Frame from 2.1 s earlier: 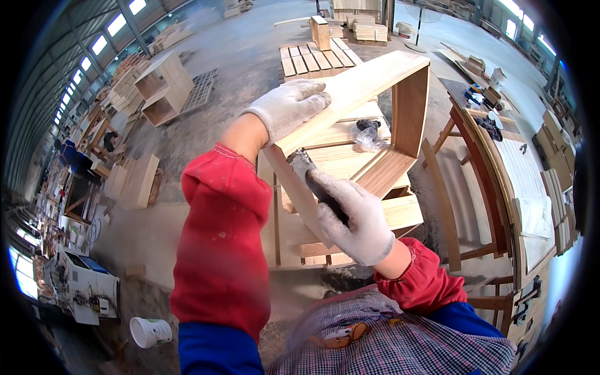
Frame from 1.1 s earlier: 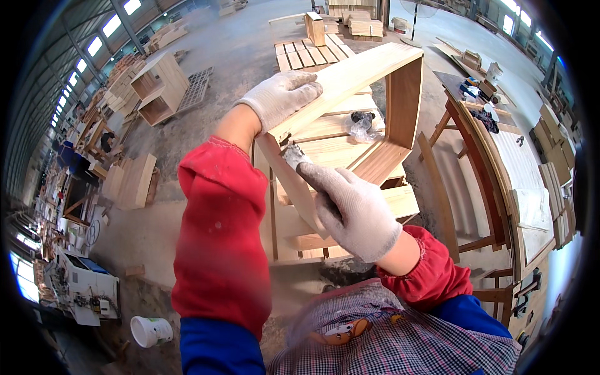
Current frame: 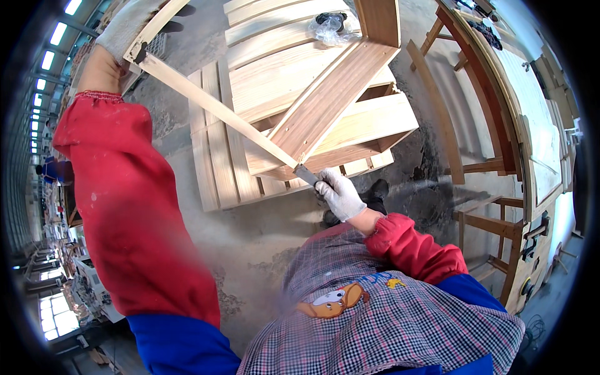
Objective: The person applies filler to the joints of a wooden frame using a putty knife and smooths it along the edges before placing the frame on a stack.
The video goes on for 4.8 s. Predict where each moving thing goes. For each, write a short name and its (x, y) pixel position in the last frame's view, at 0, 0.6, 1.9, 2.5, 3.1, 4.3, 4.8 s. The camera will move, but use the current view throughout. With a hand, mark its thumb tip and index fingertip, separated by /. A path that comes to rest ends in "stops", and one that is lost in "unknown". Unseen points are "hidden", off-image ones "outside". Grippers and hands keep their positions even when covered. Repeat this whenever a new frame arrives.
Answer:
wooden drawer frame: (277, 66) (275, 66) (316, 49) (371, 5) stops
putty knife: (310, 178) (306, 178) (360, 186) (435, 192) hidden (434, 86) (408, 55)
left hand: outside (155, 1)/outside outside unknown
right hand: (319, 187)/(319, 184) (313, 183)/(313, 184) (364, 192)/(364, 190) (434, 191)/(430, 185) (497, 189)/(497, 191) (427, 77)/(422, 75) (400, 52)/(392, 51)

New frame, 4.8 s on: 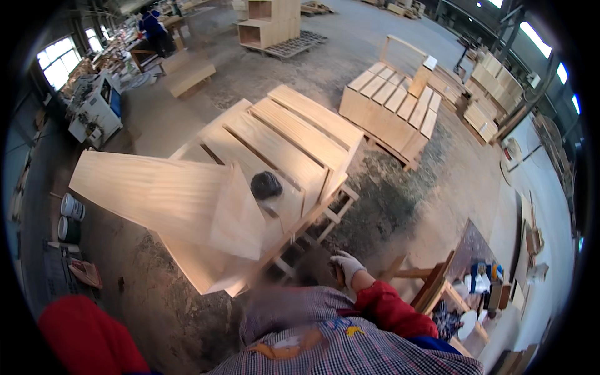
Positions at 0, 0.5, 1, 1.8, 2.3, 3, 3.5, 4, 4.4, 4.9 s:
wooden drawer frame: (178, 208) (178, 208) (178, 208) (178, 208) (178, 208) (168, 221) (149, 211) (93, 239) (113, 234) (118, 206)
putty knife: (337, 266) (307, 223) (295, 206) (293, 202) (293, 200) (318, 199) (311, 218) (291, 244) (236, 213) (251, 265)
left hand: (106, 237)/(104, 208) (143, 294)/(135, 260) (277, 209)/(271, 190) (270, 201)/(272, 190) (271, 204)/(274, 191) (299, 284)/(298, 269) (272, 250)/(255, 226) (254, 287)/(250, 266) (212, 280)/(215, 275) (138, 240)/(147, 228)
right hand: (331, 257)/(332, 250) (310, 233)/(308, 225) (304, 211)/(297, 208) (304, 204)/(294, 203) (304, 202)/(295, 202) (327, 199)/(315, 194) (304, 202)/(300, 187) (280, 238)/(279, 222) (225, 240)/(227, 225) (273, 295)/(253, 261)

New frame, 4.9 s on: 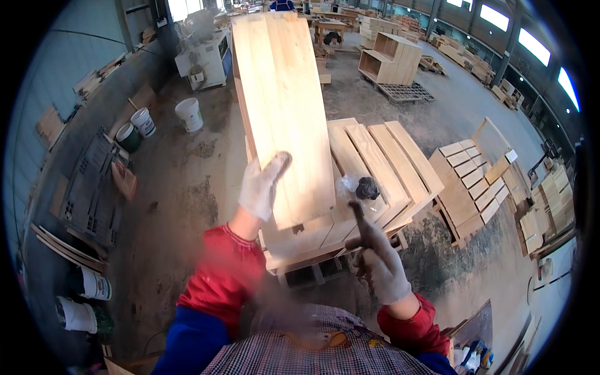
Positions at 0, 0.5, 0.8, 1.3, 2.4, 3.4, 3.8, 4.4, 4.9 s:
putty knife: (361, 225) (303, 232) (301, 230) (301, 231) (318, 224) (334, 225) (345, 222) (346, 223) (294, 234)
left hand: (283, 156)/(290, 154) (286, 142)/(294, 139) (288, 146)/(296, 140) (287, 144)/(294, 141) (286, 143)/(296, 140) (279, 145)/(288, 138) (277, 146)/(284, 139) (276, 144)/(285, 138) (281, 140)/(292, 136)
right hand: (365, 255)/(362, 224) (314, 267)/(310, 236) (310, 265)/(307, 236) (312, 267)/(308, 240) (327, 257)/(323, 228) (343, 254)/(340, 227) (352, 249)/(348, 221) (357, 249)/(351, 222) (305, 269)/(301, 239)

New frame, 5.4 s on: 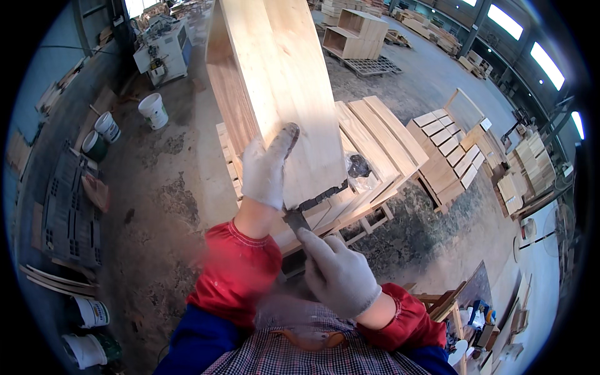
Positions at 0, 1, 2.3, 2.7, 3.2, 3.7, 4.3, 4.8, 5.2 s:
wooden drawer frame: (279, 98) (280, 96) (277, 101) (276, 104) (278, 105) (277, 106) (271, 104) (292, 136) (289, 132)
putty knife: (300, 226) (303, 228) (379, 190) (334, 218) (338, 218) (302, 232) (373, 195) (357, 166) (327, 164)
left hand: (291, 129)/(293, 119) (289, 124)/(292, 114) (278, 131)/(284, 124) (275, 133)/(281, 124) (279, 134)/(286, 126) (279, 135)/(284, 125) (275, 146)/(279, 135) (312, 199)/(315, 197) (319, 208)/(321, 206)
right hand: (313, 264)/(306, 232) (317, 258)/(311, 235) (401, 212)/(385, 191) (355, 244)/(345, 219) (350, 248)/(344, 222) (331, 258)/(315, 234) (396, 219)/(383, 196) (371, 219)/(365, 174) (339, 224)/(336, 172)

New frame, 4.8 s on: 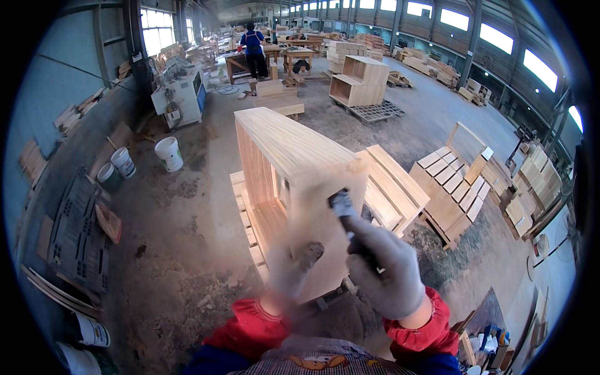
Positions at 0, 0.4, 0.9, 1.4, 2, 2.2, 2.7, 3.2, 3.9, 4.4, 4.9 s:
putty knife: (348, 216) (322, 216) (317, 214) (325, 216) (359, 182) (329, 213) (353, 197) (361, 201) (335, 212) (378, 203) (364, 206)
left hand: (315, 244)/(318, 242) (322, 252)/(324, 250) (321, 253)/(324, 249) (322, 253)/(324, 250) (322, 256)/(324, 255) (323, 256)/(324, 252) (322, 255)/(323, 254) (316, 259)/(319, 258) (311, 262)/(314, 258) stops
right hand: (361, 258)/(353, 222) (333, 261)/(328, 222) (325, 265)/(323, 225) (337, 258)/(332, 222) (364, 226)/(361, 191) (364, 247)/(347, 215) (393, 235)/(369, 202) (388, 235)/(375, 204) (375, 248)/(352, 220) (407, 238)/(394, 208) (381, 245)/(372, 212)

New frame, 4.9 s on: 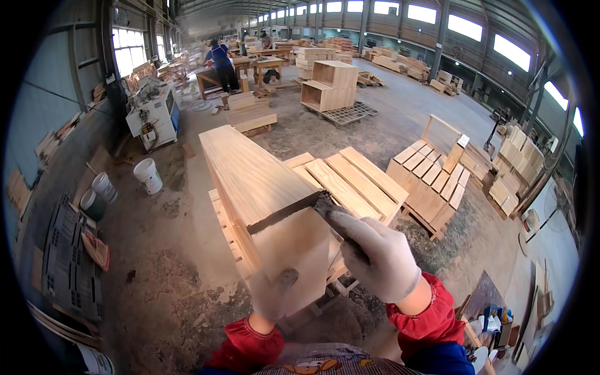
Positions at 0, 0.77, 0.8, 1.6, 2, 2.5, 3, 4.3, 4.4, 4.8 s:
putty knife: (332, 212) (329, 215) (328, 213) (274, 238) (349, 199) (293, 244) (287, 249) (321, 214) (315, 218) (320, 217)
left hand: (290, 274)/(292, 270) (286, 279)/(289, 274) (287, 279)/(290, 274) (291, 275)/(293, 270) (290, 275)/(295, 273) (298, 273)/(300, 264) (303, 273)/(305, 262) (286, 273)/(290, 270) stops
right hand: (355, 248)/(341, 217) (354, 248)/(338, 217) (354, 247)/(339, 216) (332, 277)/(291, 246) (390, 234)/(366, 204) (322, 288)/(303, 252) (313, 295)/(294, 257) (337, 257)/(327, 220) (334, 257)/(324, 224) (340, 258)/(328, 224)

